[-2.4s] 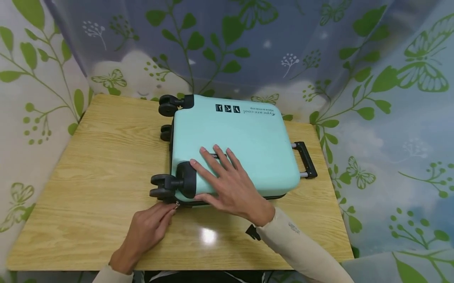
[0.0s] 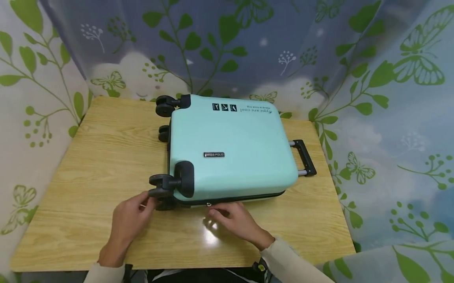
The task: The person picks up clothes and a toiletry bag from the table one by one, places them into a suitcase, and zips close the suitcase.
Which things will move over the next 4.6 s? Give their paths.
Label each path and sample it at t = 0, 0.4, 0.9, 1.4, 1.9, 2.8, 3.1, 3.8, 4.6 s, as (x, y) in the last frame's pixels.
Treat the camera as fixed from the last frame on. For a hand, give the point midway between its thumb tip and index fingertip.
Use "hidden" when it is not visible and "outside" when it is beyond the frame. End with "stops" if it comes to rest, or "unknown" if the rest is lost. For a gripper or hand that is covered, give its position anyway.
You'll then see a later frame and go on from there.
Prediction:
mint green hard-shell suitcase: (231, 150) (231, 150) (232, 149) (232, 150) (232, 149) (235, 148) (235, 147) (234, 147) (220, 148)
left hand: (162, 193) (147, 152) (199, 145) unknown
right hand: (209, 208) (204, 207) (206, 212) (216, 210) (221, 207) (232, 206) (231, 207) (229, 206) (254, 203)

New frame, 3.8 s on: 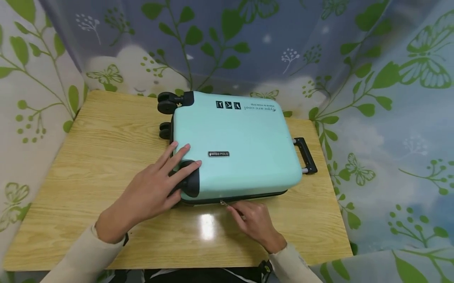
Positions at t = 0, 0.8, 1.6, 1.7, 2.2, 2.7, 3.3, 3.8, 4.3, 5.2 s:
mint green hard-shell suitcase: (235, 147) (220, 147) (209, 146) (209, 146) (209, 147) (209, 148) (212, 150) (210, 154) stops
left hand: (192, 174) (171, 172) (158, 172) (158, 173) (159, 166) (154, 154) (158, 139) (156, 125) (135, 146) (156, 173)
right hand: (229, 206) (253, 204) (271, 195) (271, 195) (278, 166) (273, 152) (273, 168) (265, 184) (284, 140) (271, 129)

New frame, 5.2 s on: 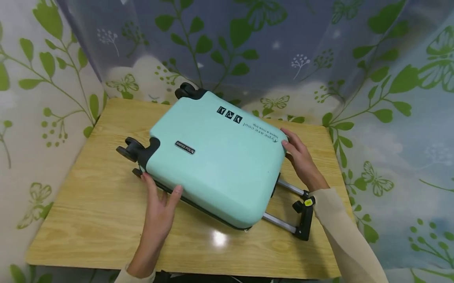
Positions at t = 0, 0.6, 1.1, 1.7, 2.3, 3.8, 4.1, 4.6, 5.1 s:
mint green hard-shell suitcase: (216, 159) (224, 162) (225, 159) (227, 148) (223, 142) (219, 136) stops
left hand: (165, 176) (168, 156) (170, 138) (179, 117) (180, 107) (179, 100) (176, 108) (166, 150) (169, 181)
right hand: (280, 135) (290, 160) (287, 179) (282, 183) (274, 185) (268, 177) (268, 175) (259, 170) (249, 171)

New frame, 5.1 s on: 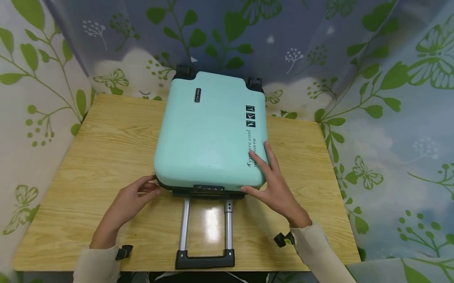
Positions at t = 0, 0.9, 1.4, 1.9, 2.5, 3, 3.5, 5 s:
left hand: (164, 180) (187, 200) (207, 202) (208, 204) (203, 198) (177, 155) (174, 156) (160, 158)
right hand: (246, 169) (247, 170) (247, 169) (236, 196) (209, 198) (215, 198) (228, 198) (245, 199)

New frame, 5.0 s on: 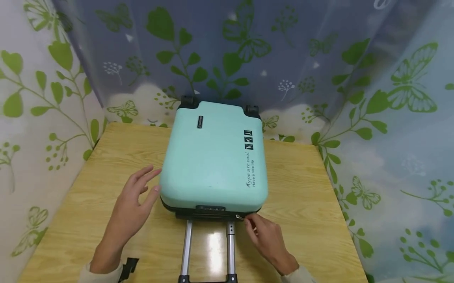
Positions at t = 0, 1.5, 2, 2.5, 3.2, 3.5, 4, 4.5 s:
mint green hard-shell suitcase: (216, 158) (217, 158) (217, 159) (217, 158) (215, 157) (216, 157) (216, 157) (209, 168)
left hand: (165, 176) (186, 163) stops
right hand: (245, 217) (237, 218) (248, 218) (261, 214) (261, 206) (266, 197) (266, 192) (252, 215)

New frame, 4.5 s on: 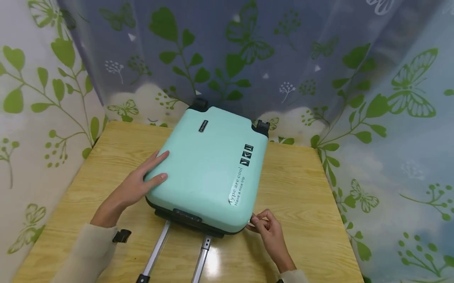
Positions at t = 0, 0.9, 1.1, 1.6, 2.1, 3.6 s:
mint green hard-shell suitcase: (211, 168) (214, 172) (214, 172) (214, 173) (218, 180) hidden
left hand: (171, 162) (163, 157) (153, 172) (142, 243) (137, 234) unknown
right hand: (252, 216) (242, 231) (240, 232) (241, 233) (231, 249) unknown

